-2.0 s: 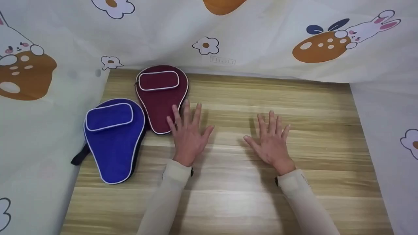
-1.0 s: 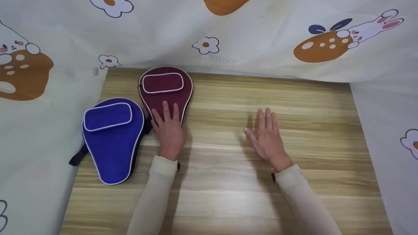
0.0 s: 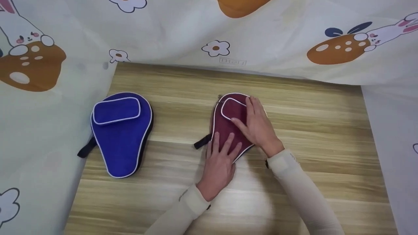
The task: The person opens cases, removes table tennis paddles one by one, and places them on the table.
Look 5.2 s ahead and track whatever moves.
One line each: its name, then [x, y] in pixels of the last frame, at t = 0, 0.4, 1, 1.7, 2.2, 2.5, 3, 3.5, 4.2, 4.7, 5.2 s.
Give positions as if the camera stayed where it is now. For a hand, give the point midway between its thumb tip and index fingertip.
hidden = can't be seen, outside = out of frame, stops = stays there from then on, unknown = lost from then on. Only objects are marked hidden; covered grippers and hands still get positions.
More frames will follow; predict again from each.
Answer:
left hand: [235, 155] [240, 162] [240, 163] [242, 161] stops
right hand: [238, 109] [230, 103] [229, 103] [231, 101] [237, 98] [246, 98] [255, 101] [262, 104] [269, 109] [273, 115] [267, 111]

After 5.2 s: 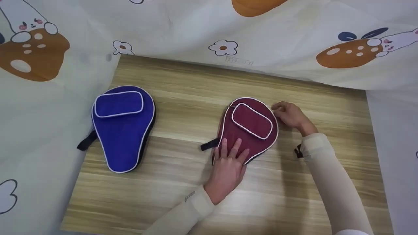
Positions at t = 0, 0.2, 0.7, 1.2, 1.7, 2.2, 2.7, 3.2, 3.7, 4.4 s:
right hand: [271, 112] [271, 117] [270, 117] [271, 117] [275, 120] [275, 120] [276, 126] [277, 136] [273, 146] [263, 155]

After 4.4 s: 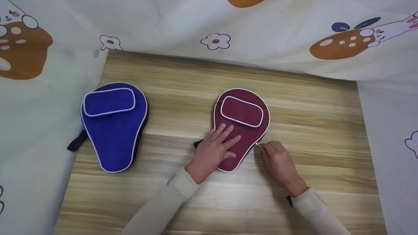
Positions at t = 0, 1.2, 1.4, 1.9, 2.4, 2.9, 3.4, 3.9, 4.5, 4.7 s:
maroon paddle case: [238, 126] [237, 118] [238, 118] [237, 119] [238, 119] [237, 120] [237, 120] [238, 119] stops
left hand: [235, 149] [235, 139] [235, 139] [234, 139] [235, 140] [235, 139] [241, 143] [238, 138] [234, 134] [229, 133]
right hand: [258, 149] [240, 166] [238, 168] [229, 171] [222, 170] [239, 165] [271, 131] unknown

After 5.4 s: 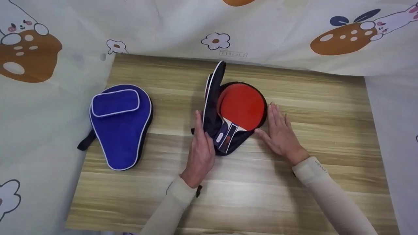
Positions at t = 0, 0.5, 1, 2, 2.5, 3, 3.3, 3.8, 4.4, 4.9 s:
maroon paddle case: [225, 114] [216, 113] [211, 111] [212, 117] stops
red paddle with black striped handle: [240, 114] [240, 114] [240, 114] [240, 114] [240, 114] [232, 116] [236, 117] [237, 116] [244, 114] [275, 107]
left hand: [200, 126] [187, 122] [186, 123] [194, 140] [195, 142] [193, 144] stops

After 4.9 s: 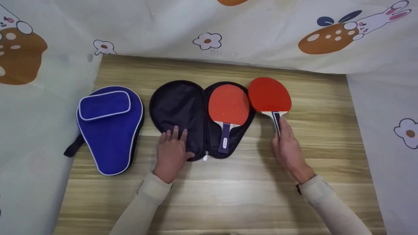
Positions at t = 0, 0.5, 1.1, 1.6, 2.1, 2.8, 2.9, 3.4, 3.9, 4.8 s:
red paddle with black striped handle: [271, 104] [321, 103] [331, 98] stops
orange-red paddle with purple handle: [228, 114] [228, 114] [228, 114] [228, 114] [228, 114] [228, 114] [228, 114] [228, 113] [228, 113] [238, 113]
right hand: [276, 128] [319, 121] [330, 117] [333, 119] [315, 113] [238, 123] [234, 125] [217, 136] [222, 138] [242, 132]

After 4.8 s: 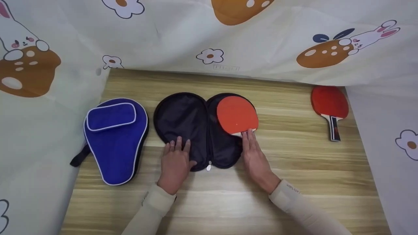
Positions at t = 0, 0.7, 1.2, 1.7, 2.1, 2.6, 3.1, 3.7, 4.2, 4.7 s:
orange-red paddle with purple handle: [240, 124] [258, 113] [291, 106] [298, 109] stops
left hand: [190, 154] [190, 154] [190, 154] [190, 154] [190, 154] [190, 154] [186, 147] [120, 123] [118, 139] [107, 143]
right hand: [245, 143] [261, 132] [289, 122] [296, 123] [296, 120] [293, 122] [285, 124] [253, 115] [231, 119] [229, 128]

